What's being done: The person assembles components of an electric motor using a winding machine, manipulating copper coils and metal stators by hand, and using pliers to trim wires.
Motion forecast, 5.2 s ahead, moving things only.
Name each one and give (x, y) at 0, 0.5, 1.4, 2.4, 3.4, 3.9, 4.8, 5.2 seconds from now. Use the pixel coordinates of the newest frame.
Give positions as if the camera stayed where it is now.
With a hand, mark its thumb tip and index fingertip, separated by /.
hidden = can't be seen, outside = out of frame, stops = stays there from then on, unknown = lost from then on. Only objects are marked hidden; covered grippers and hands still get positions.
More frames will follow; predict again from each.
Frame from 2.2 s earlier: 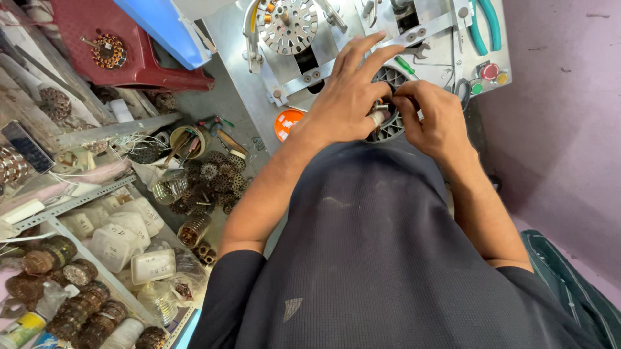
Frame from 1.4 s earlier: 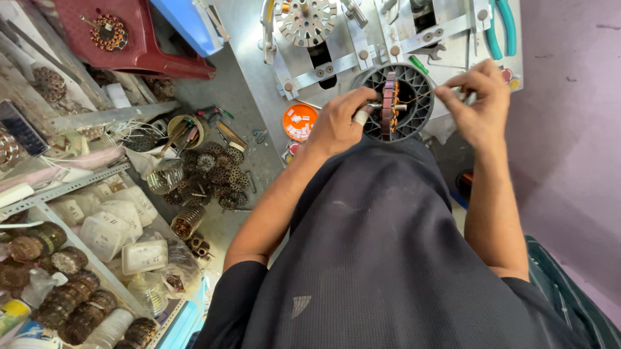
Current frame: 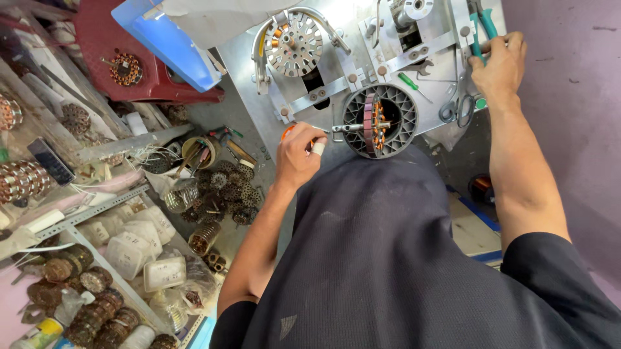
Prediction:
copper-wound stator with steel shaft: (373, 125) (380, 131) (375, 135) (377, 138) (377, 134) (377, 134) (376, 134) (366, 136)
teal-handled cutting pliers: (482, 24) (535, 71) (427, 196) (410, 173) (409, 170) (404, 166) (405, 163) (476, 106)
left hand: (323, 138)/(323, 134) (388, 135)/(382, 118) (384, 129)/(384, 117) (393, 128)/(391, 123) (400, 118)/(397, 118) (403, 114)/(397, 112) (402, 114)/(398, 112) (385, 111)/(383, 113)
right hand: (471, 60)/(486, 52) (521, 97)/(523, 92) (417, 211)/(411, 202) (405, 187)/(397, 188) (402, 181)/(393, 182) (398, 176)/(388, 181) (401, 173)/(398, 184) (462, 126)/(473, 126)

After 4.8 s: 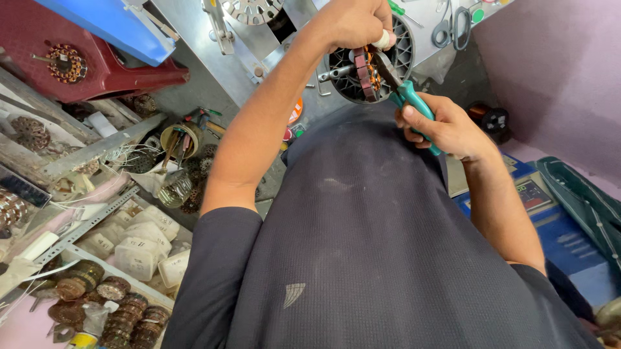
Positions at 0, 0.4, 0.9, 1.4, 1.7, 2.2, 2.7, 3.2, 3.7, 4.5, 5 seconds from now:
copper-wound stator with steel shaft: (366, 71) (358, 73) (356, 58) (354, 43) stops
teal-handled cutting pliers: (408, 95) (476, 11) outside outside stops
thin piece of copper wire: hidden hidden hidden (479, 23) (495, 29) (550, 8) (514, 23) (417, 84) (338, 111) (312, 122) (308, 129)
left hand: (393, 39)/(387, 38) (375, 35)/(373, 39) (430, 37)/(426, 46) (471, 29)/(466, 31) (489, 36)/(477, 40) (535, 25)/outside (521, 36)/(543, 4) (416, 97)/(416, 86) (323, 130)/(326, 120) (305, 125)/(303, 120) (302, 141)/(303, 134)
right hand: (404, 109)/(402, 122) (462, 40)/(474, 37) outside (505, 9)/outside (503, 25)/(505, 11) outside (505, 23)/outside (419, 85)/(431, 46) (350, 110)/(347, 100) (319, 111)/(313, 109) (319, 130)/(315, 128)

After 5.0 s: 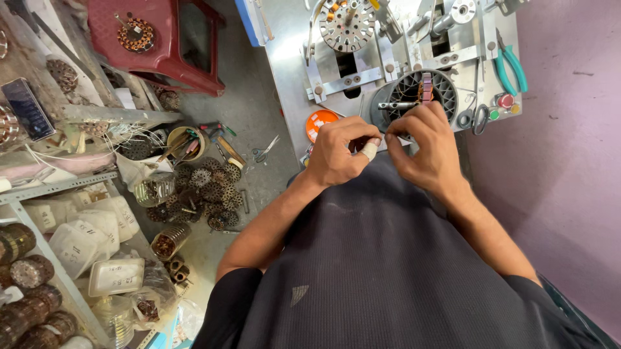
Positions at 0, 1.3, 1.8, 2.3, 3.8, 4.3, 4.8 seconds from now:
copper-wound stator with steel shaft: (426, 94) (426, 94) (426, 94) (426, 94) (422, 101) (420, 103) (451, 95)
left hand: (374, 143)/(376, 138) (357, 85)/(356, 80) (342, 79)/(340, 75) (340, 89)/(336, 73) (403, 122)/(403, 82) (404, 113)/(405, 85) (431, 109)/(437, 97)
right hand: (390, 140)/(391, 135) outside unknown

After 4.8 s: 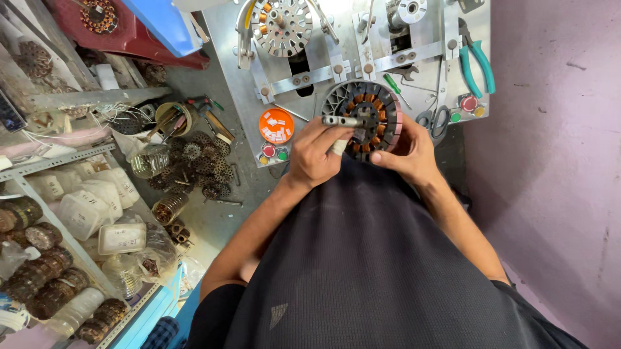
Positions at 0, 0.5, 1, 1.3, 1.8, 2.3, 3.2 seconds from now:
copper-wound stator with steel shaft: (370, 121) (360, 125) (350, 121) stops
small green screwdriver: (395, 87) (395, 87) (395, 87) (395, 87) (389, 78) (452, 114) hidden
orange lid holding white plastic pieces: (277, 126) (277, 126) (277, 126) (277, 126) (277, 126) (270, 126) (219, 122)
left hand: (346, 136)/(350, 126) (327, 126)/(331, 118) (330, 131)/(330, 124) (332, 132)/(328, 125) outside (282, 140)/(258, 113) (238, 140)/(207, 98)
right hand: (373, 155)/(376, 116) (360, 162)/(364, 119) (350, 159)/(360, 113) (403, 94)/(408, 78) (391, 84)/(396, 74) (441, 117)/(465, 92) unknown

